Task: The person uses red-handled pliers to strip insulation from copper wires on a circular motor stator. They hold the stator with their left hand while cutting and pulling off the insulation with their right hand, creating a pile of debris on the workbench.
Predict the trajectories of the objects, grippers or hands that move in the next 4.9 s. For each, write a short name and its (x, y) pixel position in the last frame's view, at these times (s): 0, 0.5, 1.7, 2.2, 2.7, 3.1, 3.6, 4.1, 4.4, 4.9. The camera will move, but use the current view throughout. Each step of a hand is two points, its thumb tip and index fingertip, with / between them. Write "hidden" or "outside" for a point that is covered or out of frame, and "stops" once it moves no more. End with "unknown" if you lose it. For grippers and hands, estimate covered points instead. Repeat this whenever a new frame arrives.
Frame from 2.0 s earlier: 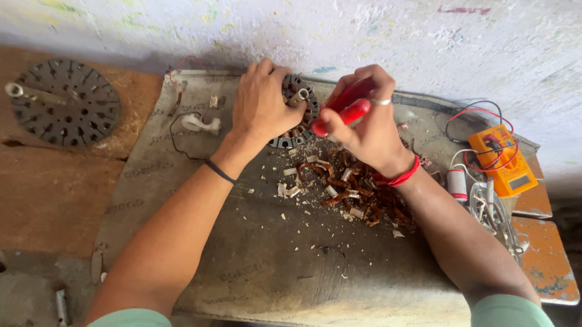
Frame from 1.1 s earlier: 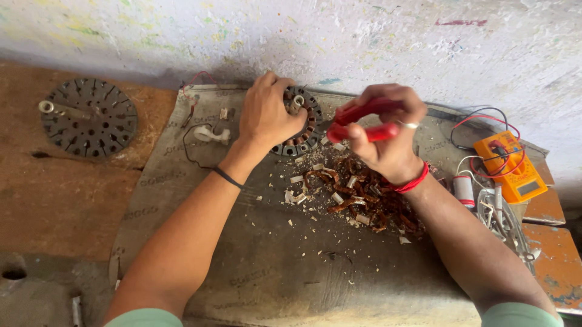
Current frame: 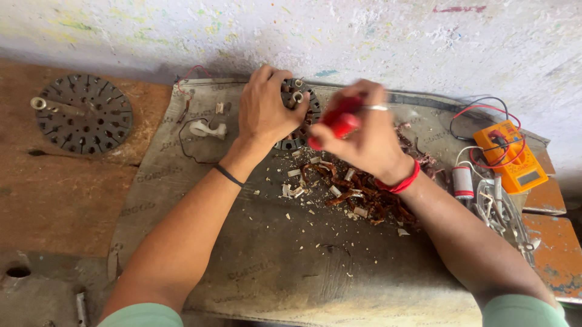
red-handled pliers: (335, 123) (344, 124) (349, 109) (362, 111) (328, 131) (313, 131) (320, 117) (358, 105) (359, 100) (349, 94)
left hand: (305, 95)/(288, 80) (303, 93)/(286, 79) (300, 94)/(285, 76) (321, 109)/(281, 76) (319, 95)/(272, 75) (320, 94)/(276, 80) (316, 92)/(276, 81) (314, 100)/(281, 64) (310, 103)/(284, 63) (313, 95)/(280, 70)
right hand: (316, 132)/(351, 96) (326, 131)/(370, 95) (334, 106)/(373, 79) (362, 124)/(357, 124) (322, 145)/(335, 144) (307, 143)/(324, 135) (316, 133)/(328, 130) (356, 121)/(354, 94) (359, 90)/(373, 62) (335, 101)/(367, 46)

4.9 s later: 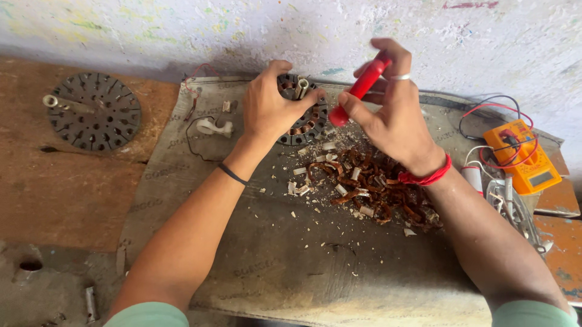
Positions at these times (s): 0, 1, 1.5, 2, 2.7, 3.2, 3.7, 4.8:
red-handled pliers: (357, 92) (349, 102) (497, 316) (431, 198) (377, 98) (346, 102) (344, 98) (366, 85)
left hand: (321, 93)/(288, 68) (318, 102)/(297, 67) (314, 98)/(303, 69) (313, 101)/(303, 74) (316, 83)/(288, 61) (303, 77)/(284, 67) (296, 75)/(285, 78) (314, 95)/(276, 54)
right hand: (343, 98)/(376, 43) (337, 112)/(362, 67) (455, 292)/(433, 275) (470, 318)/(462, 300) (352, 96)/(385, 63) (341, 112)/(349, 68) (343, 101)/(373, 57) (352, 91)/(387, 49)

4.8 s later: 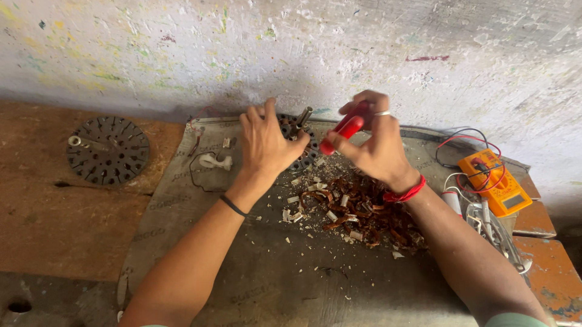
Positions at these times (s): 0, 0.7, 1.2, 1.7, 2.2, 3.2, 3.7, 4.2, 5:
red-handled pliers: (345, 128) (353, 122) (347, 128) (334, 138) (378, 137) (320, 142) (323, 140) (342, 144) (395, 126)
left hand: (304, 135)/(270, 102) (301, 134)/(276, 97) (309, 131)/(276, 102) (305, 133)/(275, 103) (301, 135)/(280, 99) (301, 136)/(284, 101) (299, 137)/(285, 102) (302, 138)/(288, 104) (309, 138)/(286, 94)
right hand: (334, 133)/(360, 100) (344, 124)/(370, 95) (345, 125)/(365, 96) (331, 135)/(347, 103) (374, 117)/(377, 105) (317, 157)/(326, 152) (319, 150)/(328, 145) (346, 151)/(337, 148) (396, 117)/(390, 108)

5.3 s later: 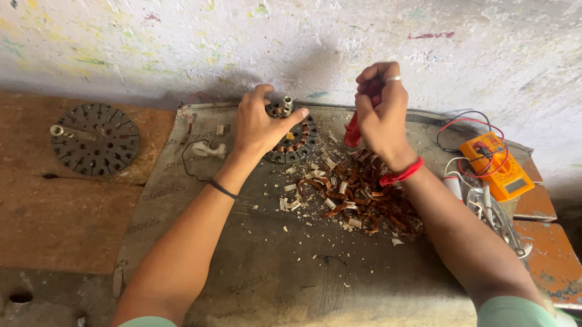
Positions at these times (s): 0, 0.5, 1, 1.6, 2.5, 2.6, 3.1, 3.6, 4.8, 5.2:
red-handled pliers: (361, 114) (357, 108) (341, 111) (342, 115) (350, 109) (357, 105) (350, 107) (336, 125) (349, 109) (355, 103)
left hand: (306, 115)/(271, 88) (310, 116)/(281, 91) stops
right hand: (369, 101)/(367, 80) (355, 99)/(371, 65) (328, 119)/(349, 82) (335, 111)/(363, 86) (344, 103)/(368, 80) (351, 99)/(376, 76) (346, 102)/(372, 79) (332, 120)/(351, 96) (344, 100)/(368, 82) (347, 100)/(366, 81)

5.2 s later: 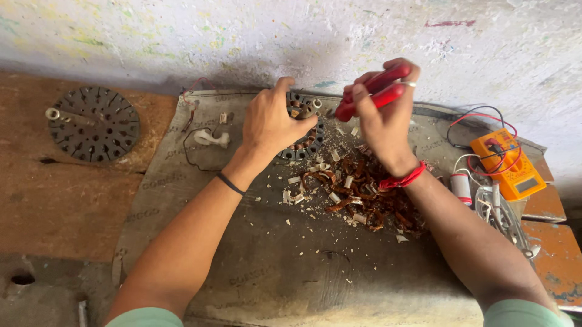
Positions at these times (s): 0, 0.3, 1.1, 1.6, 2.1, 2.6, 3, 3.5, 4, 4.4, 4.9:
red-handled pliers: (366, 94) (366, 93) (349, 108) (345, 125) (323, 132) (321, 132) (320, 135) (333, 122) (367, 96) (358, 100) (357, 108)
left hand: (313, 115)/(289, 82) (313, 116)/(289, 83) (310, 119)/(295, 81) (307, 122)/(300, 81) (307, 123)/(300, 76) (306, 124)/(303, 74) (304, 126)/(304, 74) (312, 124)/(303, 77) (311, 114)/(296, 78) stops
right hand: (357, 91)/(378, 70) (352, 93)/(375, 73) (341, 103)/(358, 82) (343, 120)/(339, 109) (331, 140)/(319, 118) (331, 139)/(318, 118) (326, 137)/(317, 119) (340, 125)/(327, 112) (373, 98)/(383, 55) (363, 101)/(378, 60) (365, 103)/(373, 81)

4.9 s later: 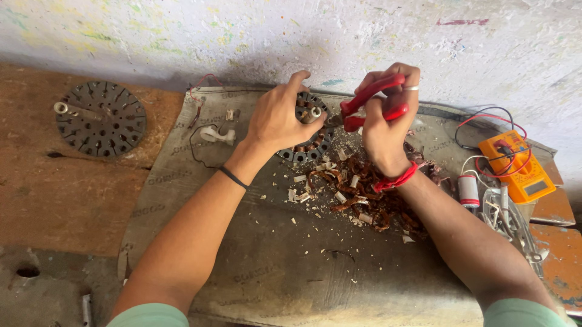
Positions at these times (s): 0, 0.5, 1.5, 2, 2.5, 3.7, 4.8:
red-handled pliers: (367, 104) (416, 101) (372, 105) (371, 107) (399, 91) (373, 91) (365, 109)
left hand: (322, 115)/(307, 74) (331, 121)/(316, 102) (321, 105)/(309, 93) (328, 120)/(314, 98) (303, 101)/(299, 87) stops
right hand: (376, 99)/(385, 77) (435, 103)/(456, 74) (357, 93)/(373, 79) (357, 94)/(368, 83) (391, 73)/(408, 59) (369, 93)/(397, 62) (366, 91)/(388, 93)

